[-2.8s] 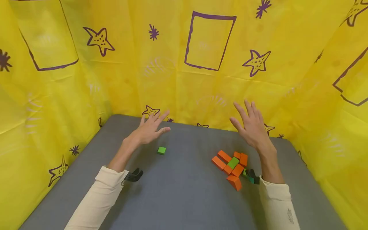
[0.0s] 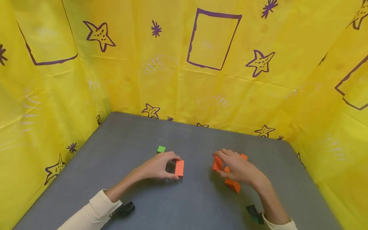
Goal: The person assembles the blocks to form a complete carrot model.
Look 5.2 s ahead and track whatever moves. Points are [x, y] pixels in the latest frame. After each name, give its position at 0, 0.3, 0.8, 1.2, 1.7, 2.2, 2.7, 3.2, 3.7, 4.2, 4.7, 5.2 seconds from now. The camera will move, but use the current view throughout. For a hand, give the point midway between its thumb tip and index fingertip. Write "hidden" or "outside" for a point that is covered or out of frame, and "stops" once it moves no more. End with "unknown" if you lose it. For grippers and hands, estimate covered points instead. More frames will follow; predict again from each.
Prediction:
orange rectangular block: [217, 164] [197, 171] [186, 174] [185, 174] [185, 175] [184, 176] [186, 173] stops
orange rectangular block: [244, 157] [244, 157] [244, 157] [244, 157] [244, 157] [244, 157] [244, 157] [244, 157] [244, 157] [243, 158] [241, 157] [202, 170]
left hand: [178, 171] [176, 178] [176, 178] [176, 179] [175, 179] [174, 180] [177, 173] [181, 184] stops
right hand: [213, 167] [192, 174] [178, 176] [177, 177] [177, 177] [176, 177] [179, 173] [218, 143] [236, 153] [242, 164] [240, 163] [201, 176]

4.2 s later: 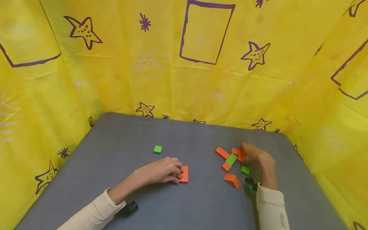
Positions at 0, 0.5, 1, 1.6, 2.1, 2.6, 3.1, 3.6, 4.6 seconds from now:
orange rectangular block: [241, 155] [239, 154] [200, 170] [192, 172] [192, 173] [195, 173] stops
small orange square block: [235, 151] [235, 151] [235, 151] [235, 151] [235, 151] [235, 151] [235, 151] [235, 152] [213, 160]
right hand: [241, 160] [239, 159] [199, 174] [189, 178] [189, 177] [194, 164] [219, 153] [232, 152] [213, 163]

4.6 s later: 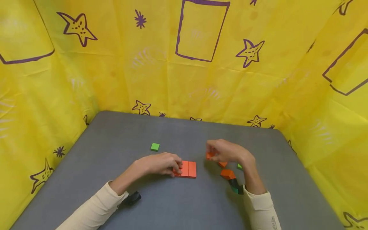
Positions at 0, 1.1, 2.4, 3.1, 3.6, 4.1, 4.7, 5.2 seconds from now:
small orange square block: [210, 156] [179, 180] stops
small orange square block: [223, 164] [223, 164] [221, 162] [213, 163] [204, 167] [189, 180] stops
right hand: [209, 159] [181, 184] [224, 166] [214, 167] [205, 171] [188, 183] [186, 182] [201, 155]

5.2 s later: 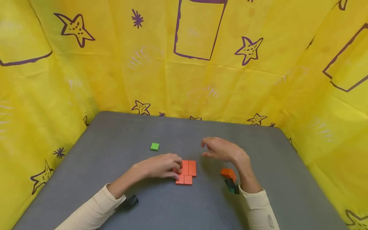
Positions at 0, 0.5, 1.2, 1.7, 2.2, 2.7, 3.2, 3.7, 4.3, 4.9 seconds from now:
orange rectangular block: [217, 147] [217, 147] [216, 147] [203, 158] [182, 189] stops
right hand: [200, 154] [214, 150] [218, 152] [209, 163] [189, 188] [184, 191] [183, 191] [185, 180] [231, 181] [228, 183]

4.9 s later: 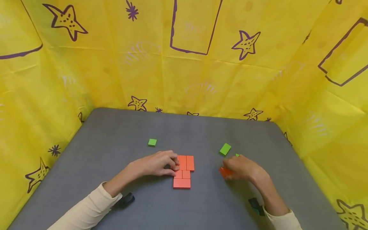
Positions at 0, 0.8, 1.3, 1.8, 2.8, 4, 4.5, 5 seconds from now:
orange triangular block: [226, 172] [184, 193] stops
green rectangular block: [225, 149] [225, 149] [225, 149] [225, 149] [225, 149] [202, 138] [182, 149] [182, 152]
right hand: [226, 176] [184, 197] [178, 194] [179, 196] [222, 143] [204, 142] [183, 152] [179, 153]

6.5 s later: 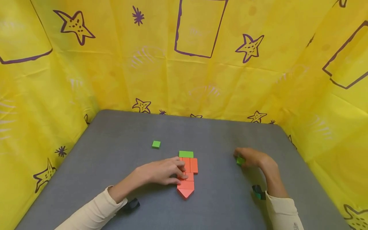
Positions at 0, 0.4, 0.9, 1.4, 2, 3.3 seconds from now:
small green square block: [240, 160] [227, 154] [201, 149] [195, 150] stops
left hand: [181, 184] [182, 184] [181, 184] [181, 184] [181, 184] [173, 166]
right hand: [238, 164] [227, 156] [199, 150] [193, 152] [195, 152] [197, 168]

